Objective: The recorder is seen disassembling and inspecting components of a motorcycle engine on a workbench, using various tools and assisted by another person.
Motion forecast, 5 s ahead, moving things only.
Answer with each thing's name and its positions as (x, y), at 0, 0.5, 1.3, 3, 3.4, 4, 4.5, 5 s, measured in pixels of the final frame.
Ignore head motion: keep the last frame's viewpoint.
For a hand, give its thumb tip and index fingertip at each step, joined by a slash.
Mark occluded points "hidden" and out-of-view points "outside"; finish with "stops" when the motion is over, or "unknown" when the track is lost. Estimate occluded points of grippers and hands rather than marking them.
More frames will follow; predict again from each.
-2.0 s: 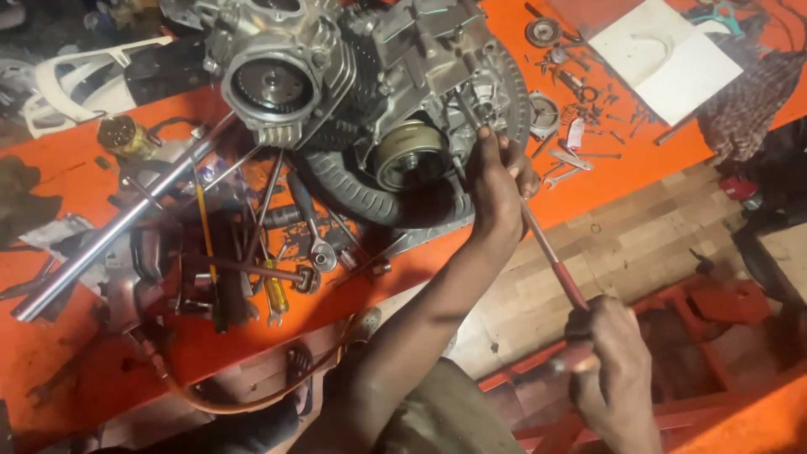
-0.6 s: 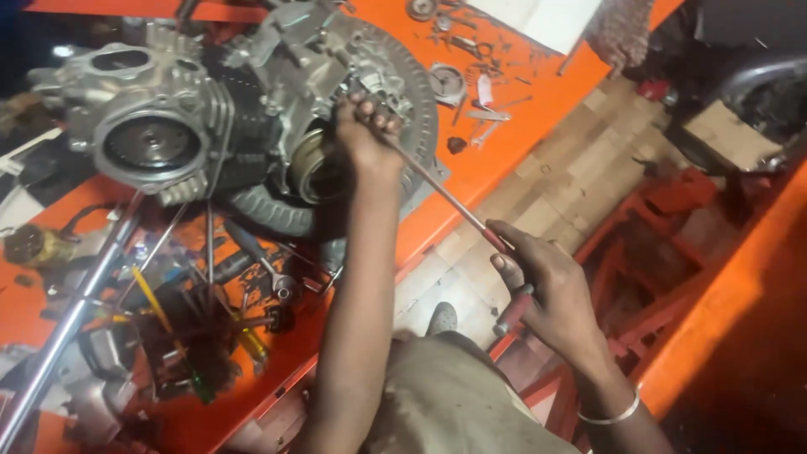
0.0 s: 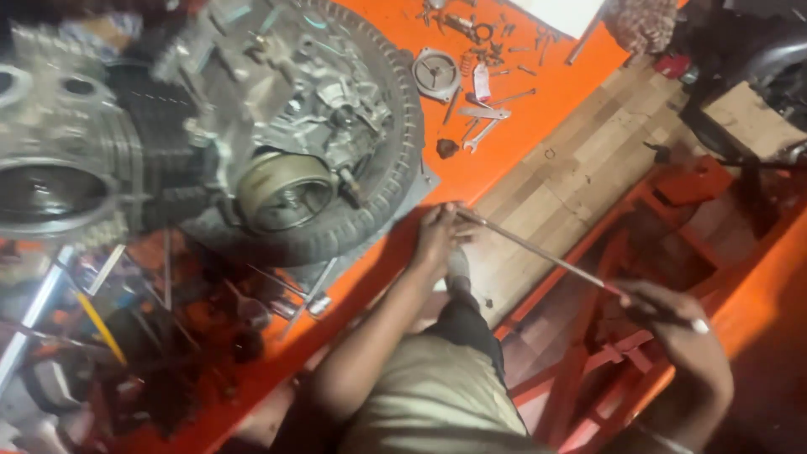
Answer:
red-handled T socket wrench: (557, 262) (459, 89) (437, 111) (470, 99) stops
checkered cloth rag: (643, 23) (643, 23) (643, 23) (643, 23) (643, 23) outside outside outside
white sheet in clear plastic packet: (561, 10) (561, 10) (561, 10) (561, 10) (561, 10) (561, 10) outside outside
small black engine part: (446, 148) (446, 148) (433, 157) hidden hidden hidden hidden hidden
left hand: (452, 204)/(463, 206) (434, 176)/(420, 183) (436, 169)/(429, 159) (420, 318)/(421, 312) unknown
right hand: (627, 304)/(618, 291) (514, 120)/(506, 109) (465, 131)/(449, 102) (481, 197)/(477, 187) (575, 73)/(574, 67) outside outside outside

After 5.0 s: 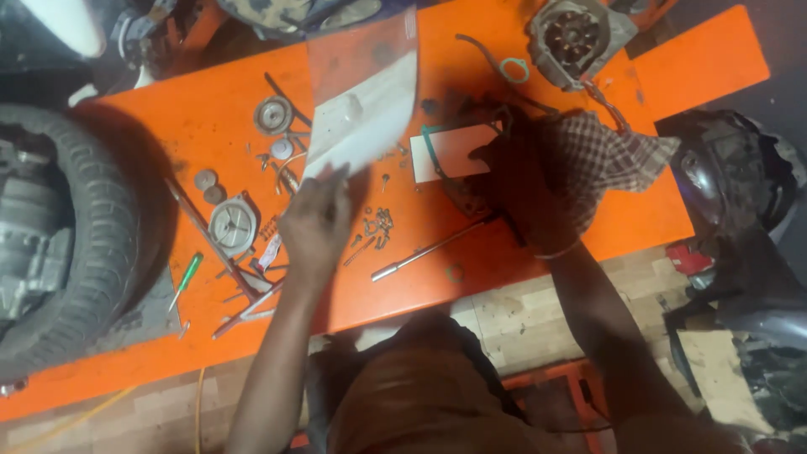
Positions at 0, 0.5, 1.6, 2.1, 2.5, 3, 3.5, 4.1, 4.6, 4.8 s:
checkered cloth rag: (603, 158) (594, 137) (632, 153) (781, 211) (665, 182) (532, 149) stops
white sheet in clear plastic packet: (362, 111) (352, 110) (352, 173) (363, 169) (302, 193) (371, 182) (330, 156) stops
small teal gasket: (454, 272) (454, 272) (454, 272) (454, 272) (454, 272) hidden hidden (117, 343) (14, 338) outside
small black engine part: hidden hidden hidden hidden hidden hidden (277, 290) (152, 324) (72, 323) (60, 330)
left hand: (344, 184)/(343, 165) (338, 189)/(338, 170) (356, 261)/(356, 241) (344, 265)/(344, 249) (288, 251)/(290, 249) (390, 253)/(384, 236) (254, 278)/(271, 268) (123, 308)/(142, 283) (18, 303)/(68, 306) (3, 302)/(65, 299)
right hand: (552, 137)/(559, 118) (555, 152)/(558, 136) (717, 140)/(696, 126) outside unknown

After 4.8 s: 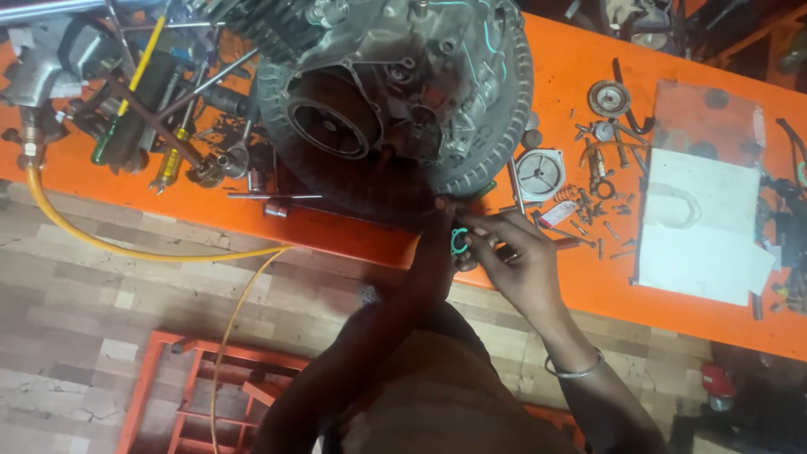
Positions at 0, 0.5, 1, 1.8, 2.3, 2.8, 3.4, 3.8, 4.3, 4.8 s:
small teal gasket: (459, 241) (399, 191) (323, 181) (394, 189) (410, 194) (428, 199) hidden hidden hidden hidden
small black engine part: (462, 243) (423, 215) (369, 219) (423, 233) (423, 234) (428, 241) (438, 246) (386, 233) (409, 180) (341, 200)
left hand: (439, 200)/(468, 219) (420, 172)/(439, 205) (376, 166)/(390, 208) (401, 233)/(409, 219) (407, 234)/(418, 210) (412, 244)/(422, 224) (420, 245)/(428, 237) (375, 235)/(382, 230) (385, 193)/(397, 179) (319, 206)/(329, 184)
right hand: (469, 240)/(468, 224) (435, 238)/(430, 207) (371, 241)/(374, 220) (440, 243)/(443, 227) (443, 245)/(448, 229) (442, 252)/(451, 235) (484, 237)/(482, 228) (582, 110)/(584, 113) (523, 179)/(545, 168) (345, 232)/(378, 233)

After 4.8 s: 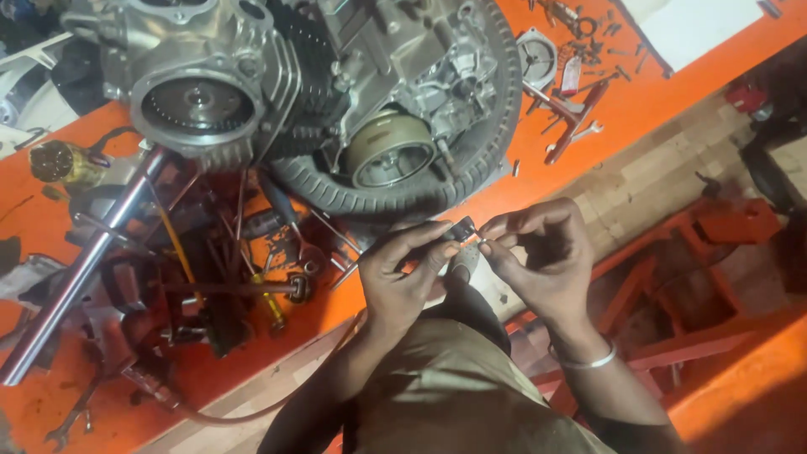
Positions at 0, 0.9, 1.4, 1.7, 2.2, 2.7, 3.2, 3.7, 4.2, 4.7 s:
small black engine part: (462, 230) (477, 268) (484, 216) (461, 187) (445, 134) (420, 109) (415, 98) (422, 96) (421, 93) (445, 94)
small steel bolt: (478, 236) (486, 270) (481, 206) hidden hidden hidden hidden hidden hidden hidden
left hand: (450, 248)/(441, 226) (461, 278)/(455, 251) (469, 231)/(466, 211) (459, 200)/(451, 179) (436, 149)/(421, 135) (409, 126)/(401, 113) (405, 113)/(394, 105) (415, 115)/(403, 116) (398, 127)/(400, 98) (409, 129)/(420, 108)
right hand: (488, 248)/(522, 226) (488, 289)/(492, 254) (496, 227)/(495, 199) (472, 181)/(465, 165) (457, 150)/(441, 122) (431, 117)/(432, 91) (422, 104)/(452, 78) (421, 100)/(458, 71) (424, 93)/(458, 66) (435, 91)/(468, 70)

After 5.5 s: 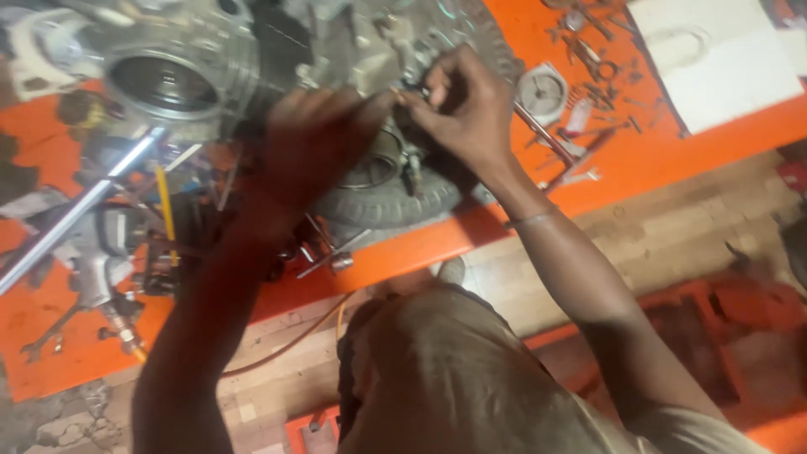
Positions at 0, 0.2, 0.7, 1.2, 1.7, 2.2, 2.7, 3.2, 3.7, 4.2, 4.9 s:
left hand: (370, 119)/(380, 88) (380, 112)/(373, 101) (370, 115)/(381, 90) (375, 118)/(390, 91) (411, 98)/(388, 69) (427, 82)/(409, 50) (403, 89)/(387, 53) (404, 96)/(391, 61) (413, 96)/(395, 60) (409, 100)/(389, 72) (404, 100)/(390, 63)
right hand: (405, 92)/(434, 83) (405, 92)/(435, 82) (406, 94)/(434, 83) (407, 91)/(437, 79) (458, 101)/(473, 96) (535, 34)/(546, 38) (552, 45)/(564, 48) (575, 25)/(588, 30) (446, 93)/(452, 81) (431, 95)/(443, 91) (429, 85)/(441, 100)

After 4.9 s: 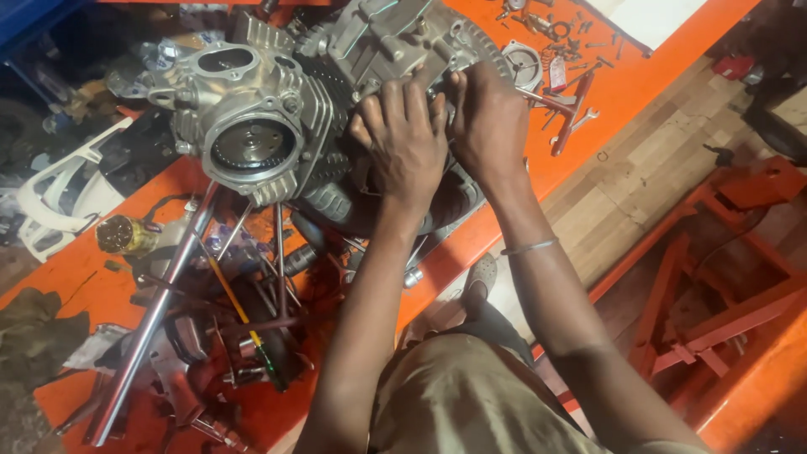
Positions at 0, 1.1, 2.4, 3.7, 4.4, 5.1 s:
small steel bolt: hidden hidden hidden (455, 106) (436, 86) (433, 84)
left hand: (441, 96)/(422, 70) (426, 113)/(423, 71) (441, 96)/(426, 76) (446, 82)/(416, 65) (430, 90)/(435, 72) (428, 80)/(415, 75)
right hand: (455, 75)/(467, 84) (452, 79)/(467, 87) (521, 20)/(518, 19) (457, 111)/(461, 101) (438, 95)/(445, 86) (437, 92)/(446, 91)

